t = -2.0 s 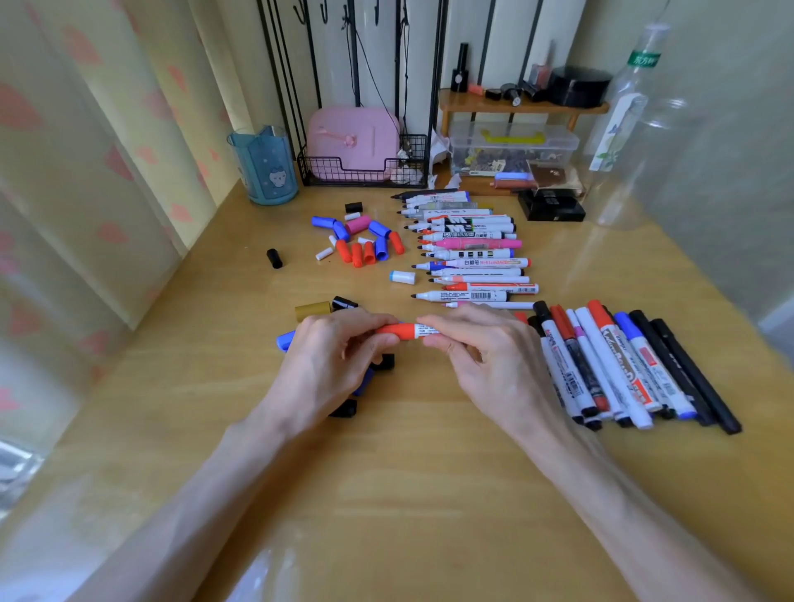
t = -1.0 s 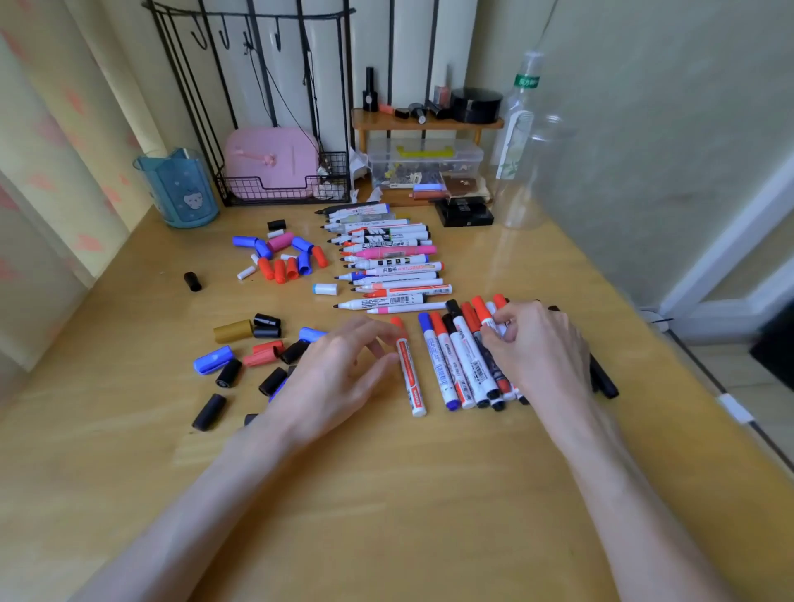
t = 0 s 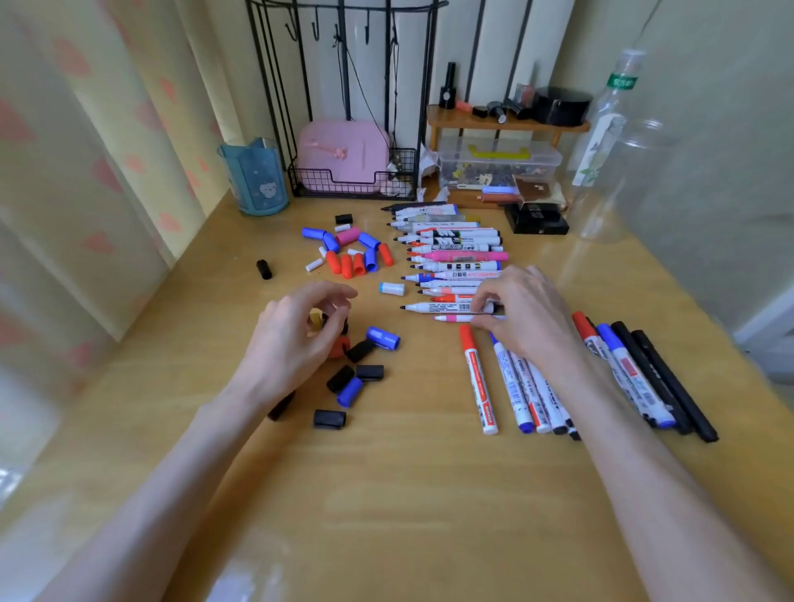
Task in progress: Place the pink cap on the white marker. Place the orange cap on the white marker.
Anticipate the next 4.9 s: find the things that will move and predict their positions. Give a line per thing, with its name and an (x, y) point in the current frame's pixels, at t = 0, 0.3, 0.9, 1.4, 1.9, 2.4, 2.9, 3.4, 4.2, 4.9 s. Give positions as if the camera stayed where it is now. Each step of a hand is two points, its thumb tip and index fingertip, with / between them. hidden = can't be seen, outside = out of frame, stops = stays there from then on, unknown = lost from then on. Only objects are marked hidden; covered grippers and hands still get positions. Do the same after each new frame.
thin white pen with pink band: (474, 319) (468, 317) (454, 294) (446, 325) (435, 338) (428, 347) (424, 357) (422, 358) (520, 378) (506, 393)
small white pen cap: (314, 264) (314, 264) (339, 271) (378, 346) (369, 350) (370, 353) (378, 359) (378, 358) hidden hidden
left hand: (340, 309)/(354, 296) (312, 283)/(323, 279) (339, 273)/(334, 268) (384, 357)/(378, 351) (373, 362)/(369, 355) (376, 360)/(375, 358) (380, 366)/(382, 369) (381, 360)/(388, 363) (396, 332)/(410, 319) (357, 328)/(369, 318)
right hand: (471, 319)/(476, 310) (466, 317)/(469, 310) (453, 294)/(458, 293) (457, 326)/(442, 320) (448, 336)/(434, 330) (436, 348)/(422, 339) (427, 354)/(418, 341) (435, 359)/(418, 347) (509, 337)/(518, 324) (454, 303)/(457, 296)

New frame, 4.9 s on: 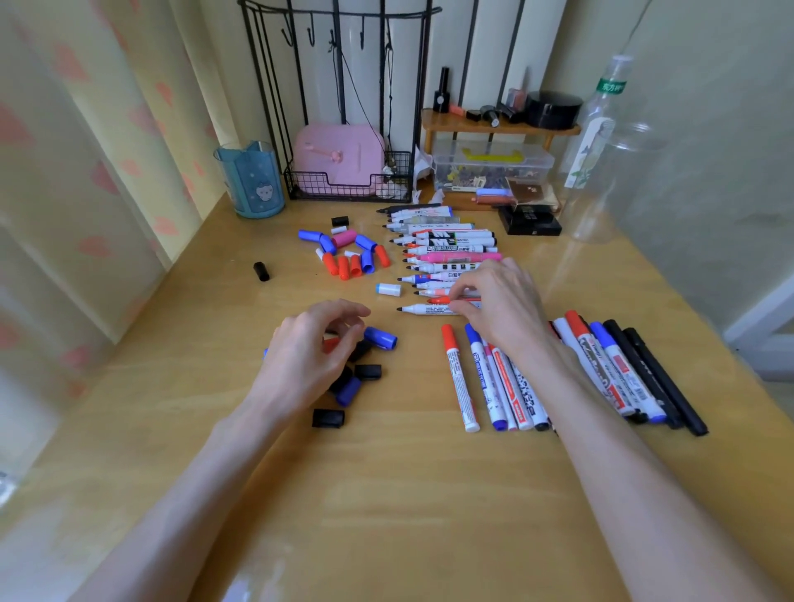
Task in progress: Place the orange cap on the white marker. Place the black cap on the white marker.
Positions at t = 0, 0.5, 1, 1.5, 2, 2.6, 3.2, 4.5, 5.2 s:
thin white pen with orange band: (452, 293) (454, 295) (453, 291) (443, 286) (449, 278) (454, 313) (439, 329) (468, 346) hidden
small white pen cap: (320, 253) (320, 253) (320, 253) (320, 253) (319, 259) (375, 316) (384, 331) (426, 323) hidden
left hand: (355, 328)/(367, 318) (347, 326)/(360, 316) (343, 326)/(356, 315) (294, 265)/(315, 241) (307, 261)/(313, 256) (371, 321)/(374, 318) (378, 338)/(386, 333) (397, 336)/(403, 309) (393, 333)/(404, 317)
right hand: (450, 303)/(453, 296) (453, 300)/(459, 290) (460, 289)/(463, 285) (438, 285)/(440, 286) (444, 281)/(444, 280) (455, 311)/(446, 308) (442, 325)/(434, 321) (443, 340)/(459, 351) (519, 316)/(531, 310)

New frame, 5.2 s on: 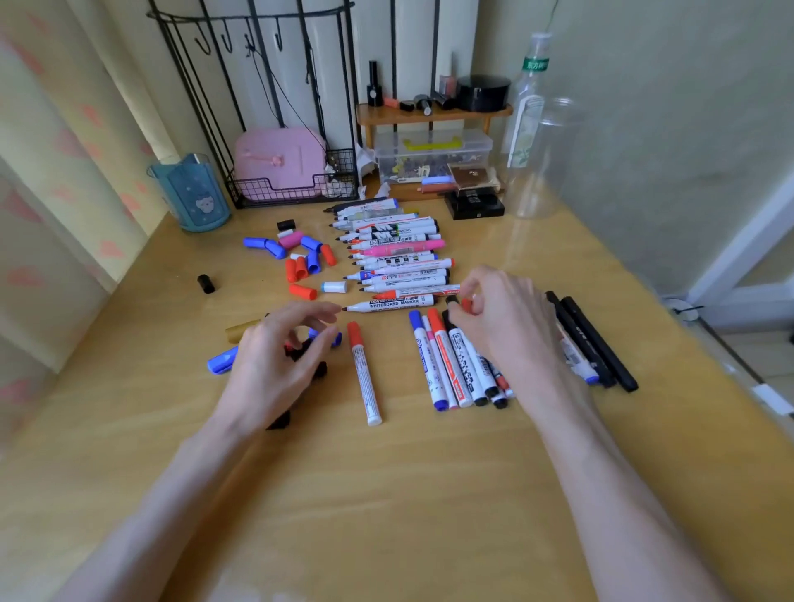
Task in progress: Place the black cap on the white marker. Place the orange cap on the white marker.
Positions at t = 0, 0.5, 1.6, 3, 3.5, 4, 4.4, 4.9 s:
white marker with black tip: (391, 303) (384, 303) (380, 282) (351, 329) (341, 341) (344, 343) (332, 345) (412, 312)
black marker cap: (312, 369) (312, 369) (312, 369) (318, 342) (309, 349) (317, 350) (316, 350) (393, 294)
left hand: (328, 329)/(339, 312) (274, 334)/(285, 318) (311, 352)/(317, 338) (321, 353)/(319, 339) (315, 356)/(314, 342) (315, 356)/(319, 349) (315, 357)/(320, 346) (338, 348)/(331, 309)
right hand: (453, 297)/(464, 291) (384, 310)/(386, 293) (384, 289)/(385, 281) (367, 330)/(360, 322) (346, 342)/(347, 337) (363, 340)/(350, 332) (364, 343)/(348, 336) (417, 312)/(423, 313)

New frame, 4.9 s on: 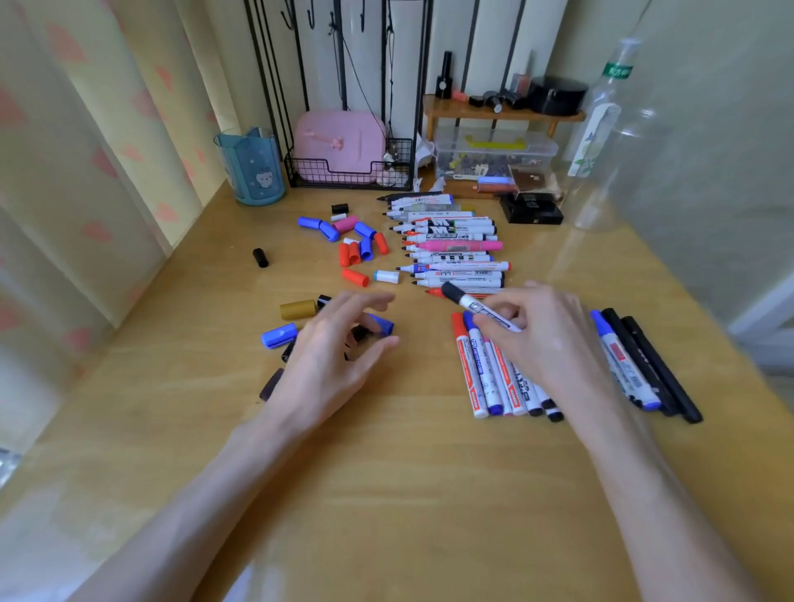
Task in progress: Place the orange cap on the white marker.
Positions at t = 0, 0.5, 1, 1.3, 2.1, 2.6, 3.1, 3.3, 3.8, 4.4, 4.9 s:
white marker with black tip: (489, 313) (521, 340) (518, 361) (518, 361) (518, 361) (518, 361) (518, 361) hidden hidden hidden hidden
white marker with orange tip: (474, 292) (474, 292) (474, 292) (461, 298) (428, 305) (407, 328) (399, 332) (419, 321) (424, 322) (428, 319) (417, 326)
salmon red marker cap: hidden (328, 333) (328, 333) (328, 333) (333, 328) (358, 334) (358, 334) (328, 321) (317, 343) (322, 348) (322, 348)
orange marker cap: hidden (332, 325) (332, 325) (332, 325) (332, 325) (332, 325) (332, 325) (332, 325) (332, 325) (352, 320) (373, 329)
gold marker cap: (298, 309) (298, 309) (298, 309) (298, 309) (298, 309) (298, 309) (298, 309) (297, 307) (296, 303) (295, 297) (292, 289)
left hand: (395, 339)/(393, 298) (458, 356)/(462, 325) (385, 335)/(393, 315) (321, 320)/(327, 302) (341, 331)/(337, 323) (362, 342)/(365, 327) (355, 336)/(363, 325) (330, 325)/(337, 316) (317, 326)/(322, 317) (340, 322)/(336, 318) (361, 334)/(361, 326)
right hand: (478, 313)/(483, 314) (485, 332)/(498, 323) (470, 293)/(469, 277) (458, 296)/(461, 289) (430, 308)/(428, 298) (406, 331)/(403, 316) (398, 334)/(396, 324) (415, 325)/(415, 310) (419, 329)/(418, 311) (424, 328)/(422, 306) (417, 333)/(411, 312)

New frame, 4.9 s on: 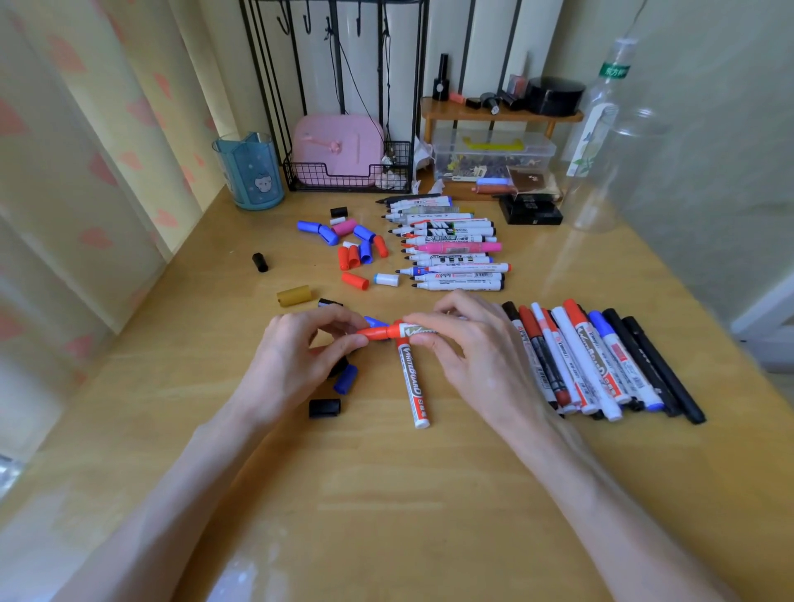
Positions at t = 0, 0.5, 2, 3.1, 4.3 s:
white marker with orange tip: (418, 329) (407, 330) (451, 310) (406, 332) (495, 372)
orange marker cap: (373, 333) (376, 332) (330, 340) stops
orange marker cap: (355, 282) (355, 282) (360, 285) (383, 333) (486, 326)
left hand: (362, 338)/(362, 329) (362, 329)/(366, 328) (361, 292)/(360, 280) (380, 332)/(388, 324) (429, 363)/(435, 351)
right hand: (418, 336)/(412, 315) (410, 336)/(404, 320) (449, 316)/(445, 298) (417, 336)/(408, 323) (480, 333)/(489, 315)

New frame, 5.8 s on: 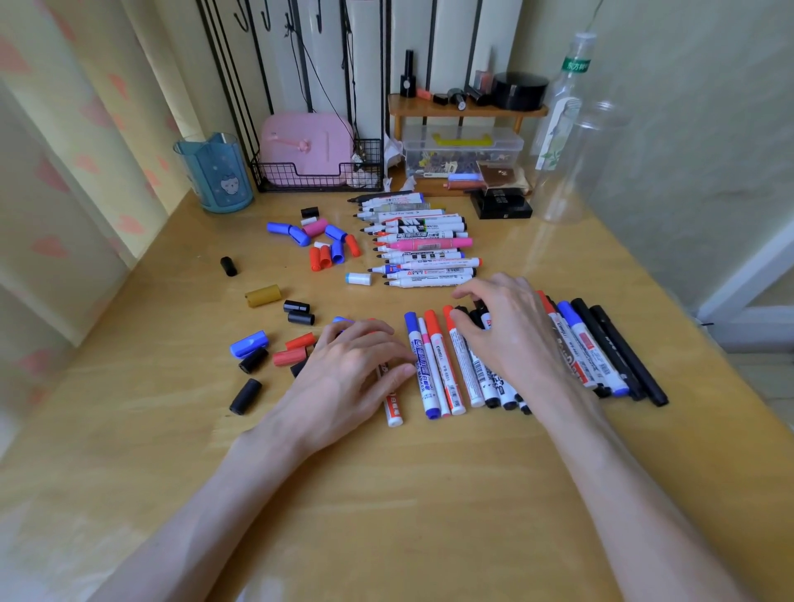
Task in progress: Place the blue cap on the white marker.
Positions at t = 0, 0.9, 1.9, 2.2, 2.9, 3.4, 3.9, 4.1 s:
white whiteboard marker with black print: (429, 282) (417, 281) (398, 325) (392, 329) (383, 333) (384, 333) (416, 316) (415, 327)
blue marker cap: (317, 380) (317, 380) (338, 336) (342, 339) (341, 335) (342, 338) (333, 347) (329, 334)
left hand: (409, 365)/(410, 359) (324, 325)/(327, 325) (348, 344)/(330, 337) (352, 348)/(342, 338) (348, 336)/(348, 329) (344, 337)/(350, 339) (344, 354)/(345, 343) (338, 341)/(331, 329)
right hand: (453, 309)/(458, 293) (421, 285)/(421, 273) (419, 326)/(407, 320) (408, 330)/(396, 324) (411, 334)/(380, 318) (407, 334)/(382, 318) (432, 320)/(416, 301) (416, 338)/(410, 317)

